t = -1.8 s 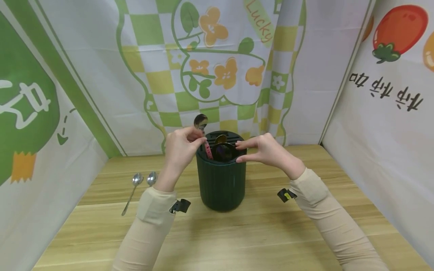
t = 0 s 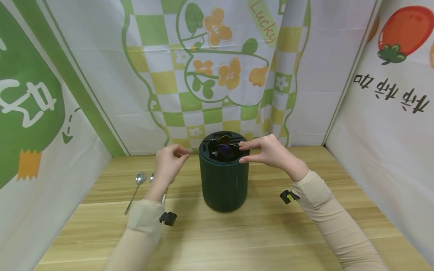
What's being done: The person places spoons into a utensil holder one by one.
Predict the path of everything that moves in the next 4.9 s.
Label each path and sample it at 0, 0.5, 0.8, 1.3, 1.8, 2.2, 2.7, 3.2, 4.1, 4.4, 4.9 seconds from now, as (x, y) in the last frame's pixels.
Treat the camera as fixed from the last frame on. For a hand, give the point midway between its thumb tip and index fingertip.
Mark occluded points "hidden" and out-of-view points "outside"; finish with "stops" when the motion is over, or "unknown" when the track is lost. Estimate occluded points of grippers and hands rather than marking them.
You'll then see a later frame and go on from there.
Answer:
spoon with white handle: (165, 196) (165, 196) (165, 196) (165, 196) (165, 194) (166, 194) (166, 194) (167, 193) (170, 193) (171, 192) (174, 188)
left hand: (184, 154) (172, 166) (167, 173) (163, 179) (163, 187) (161, 187) (162, 188) (163, 187) (168, 188) (168, 185) (171, 181)

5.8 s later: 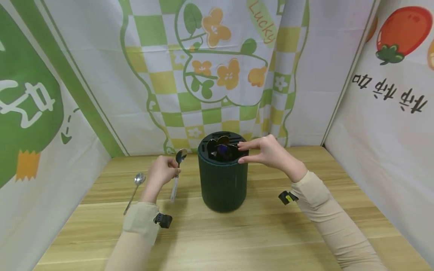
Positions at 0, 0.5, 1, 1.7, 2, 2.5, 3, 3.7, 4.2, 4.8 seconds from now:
spoon with white handle: (177, 176) (179, 166) (180, 158) (182, 149) (182, 146) (184, 140) (186, 136) (195, 134) (198, 134) (205, 134)
left hand: (174, 170) (175, 161) (176, 154) (177, 146) (177, 144) (178, 138) (180, 133) (189, 131) (191, 131) (198, 130)

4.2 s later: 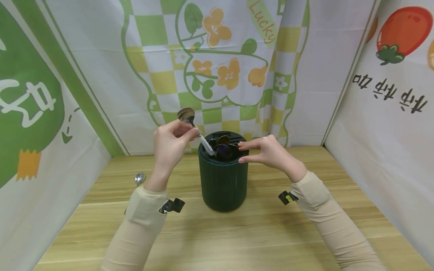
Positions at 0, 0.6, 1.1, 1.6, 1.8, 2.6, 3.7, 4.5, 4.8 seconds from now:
spoon with white handle: (199, 133) (205, 134) (207, 136) (209, 138) (210, 141) (212, 150) stops
left hand: (192, 130) (199, 130) (203, 133) (204, 137) (204, 139) (193, 140) (166, 158) (154, 173) (151, 179)

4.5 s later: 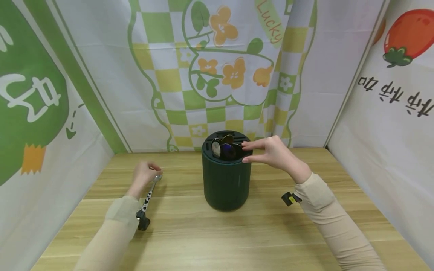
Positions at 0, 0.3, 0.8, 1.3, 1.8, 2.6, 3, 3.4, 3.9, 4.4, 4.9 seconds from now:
spoon with black-and-white patterned handle: (149, 196) (149, 196) (149, 195) (150, 195) (151, 194) (151, 194) (152, 193) (154, 192) (156, 190) (161, 187) (166, 183)
left hand: (157, 171) (154, 177) (150, 183) (151, 184) (151, 185) (151, 186) (152, 185) (153, 184) (154, 182) (158, 179) (165, 174)

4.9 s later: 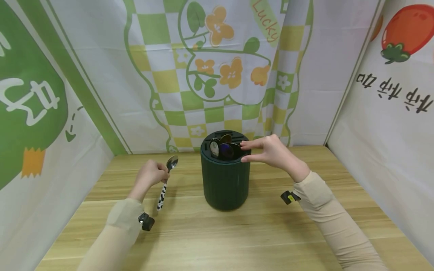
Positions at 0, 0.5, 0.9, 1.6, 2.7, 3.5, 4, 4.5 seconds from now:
spoon with black-and-white patterned handle: (165, 184) (170, 178) (176, 173) (182, 164) (190, 145) (195, 135) (199, 131) (205, 132)
left hand: (164, 175) (168, 170) (173, 165) (179, 156) (183, 139) (188, 129) (191, 125) (196, 124)

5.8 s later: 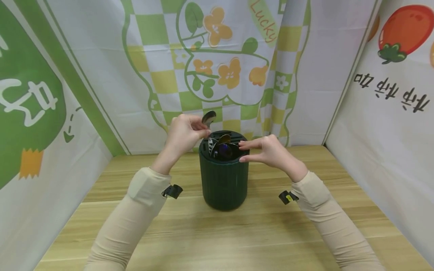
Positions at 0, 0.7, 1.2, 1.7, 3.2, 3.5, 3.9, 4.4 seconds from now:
spoon with black-and-white patterned handle: (209, 136) (209, 139) (208, 141) (215, 149) stops
thin all-steel spoon: (138, 177) (138, 177) (138, 177) (138, 177) (138, 177) (138, 177) (133, 194) (132, 194)
left hand: (204, 133) (203, 139) (203, 143) (182, 144) (142, 169) (139, 174) (134, 182) (134, 188)

